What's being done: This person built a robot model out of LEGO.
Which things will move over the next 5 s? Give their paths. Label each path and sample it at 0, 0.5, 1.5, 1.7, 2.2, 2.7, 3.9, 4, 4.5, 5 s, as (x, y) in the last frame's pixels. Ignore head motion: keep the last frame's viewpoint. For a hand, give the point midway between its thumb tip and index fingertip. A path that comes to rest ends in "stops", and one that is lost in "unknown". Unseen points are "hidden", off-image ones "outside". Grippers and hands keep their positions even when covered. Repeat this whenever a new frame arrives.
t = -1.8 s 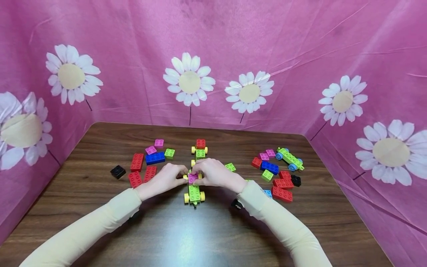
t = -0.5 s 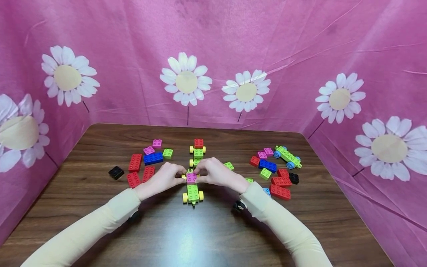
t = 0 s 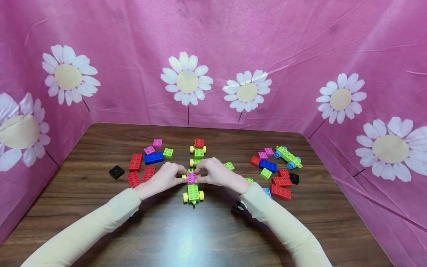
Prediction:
lime green rectangular plate: (249, 181) (249, 181) (249, 181) (249, 181) (249, 181) (249, 181) (240, 181) (239, 180) (230, 176) (215, 173)
right hand: (198, 179) (198, 180) (197, 179) (198, 179) (216, 173) (238, 178) (241, 182) (239, 181) (229, 178) (213, 176)

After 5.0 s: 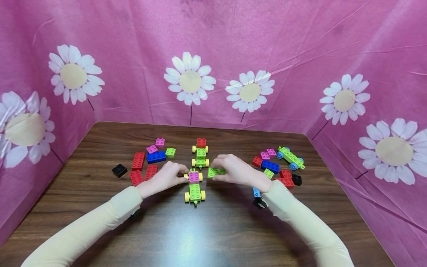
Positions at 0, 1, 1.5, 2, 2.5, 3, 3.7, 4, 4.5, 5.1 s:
lime green rectangular plate: (217, 173) (198, 177) (198, 179) (198, 179) (197, 181) stops
right hand: (215, 176) (197, 177) stops

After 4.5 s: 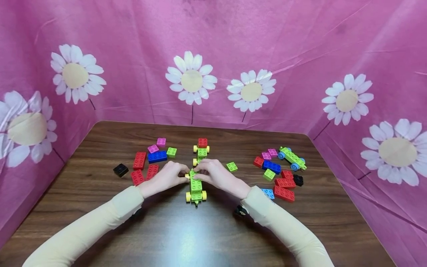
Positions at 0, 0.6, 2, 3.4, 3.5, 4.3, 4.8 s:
small red square brick: (259, 162) (259, 162) (259, 162) (258, 161) (258, 161) (257, 160) (248, 155)
right hand: (196, 176) (197, 176) (212, 165) (261, 160) (261, 160) (260, 162) (252, 155)

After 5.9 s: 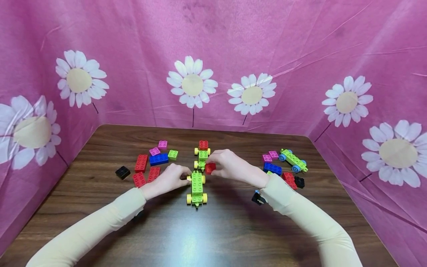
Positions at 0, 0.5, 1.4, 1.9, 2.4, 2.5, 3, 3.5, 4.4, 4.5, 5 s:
small red square brick: (210, 168) (201, 174) (198, 174) stops
right hand: (211, 171) (202, 175) (198, 177) (198, 177) (197, 177) (197, 177) (197, 178) (197, 178) stops

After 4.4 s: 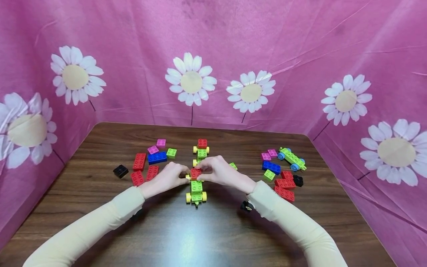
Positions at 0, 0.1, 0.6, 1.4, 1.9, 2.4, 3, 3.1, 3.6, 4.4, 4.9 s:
lime green car base with yellow wheels: (196, 194) (196, 194) (196, 194) (196, 194) (197, 194) (197, 194) (208, 195) (210, 195) (212, 191) (212, 187) (212, 185)
lime green rectangular plate: (196, 184) (196, 184) (196, 184) (196, 184) (197, 184) (197, 184) (208, 185) (210, 184) (213, 181) (213, 177) (214, 176)
small red square brick: (196, 174) (196, 174) (196, 174) (196, 174) (196, 174) (197, 175) (209, 176) (210, 175) (214, 172) (214, 168) (214, 166)
light blue rectangular plate: hidden hidden hidden hidden hidden hidden (263, 195) (263, 195) (263, 195) (263, 194) (254, 193)
left hand: (193, 180) (193, 180) (193, 180) (194, 179) (198, 178) (200, 178) (211, 178) (213, 178) (216, 174) (216, 170) (216, 167)
right hand: (199, 176) (199, 176) (199, 175) (201, 176) (203, 176) (208, 173) (217, 178) (218, 178) (239, 177) (260, 196) (255, 197)

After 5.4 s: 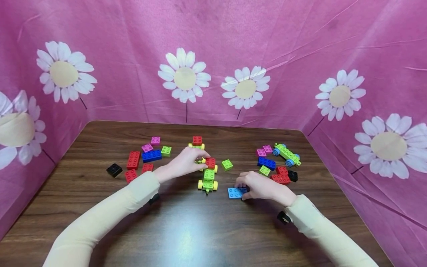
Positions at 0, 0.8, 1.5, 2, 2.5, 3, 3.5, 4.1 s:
light blue rectangular plate: (238, 193) (219, 200) (207, 202) (202, 202) (198, 200) (191, 202) (187, 199) (186, 198)
left hand: (213, 163) (213, 162) (214, 160) (214, 159) (195, 153) (162, 155) (151, 168) (159, 171)
right hand: (244, 196) (227, 204) (214, 206) (210, 206) (206, 205) (199, 206) (196, 204) (195, 202)

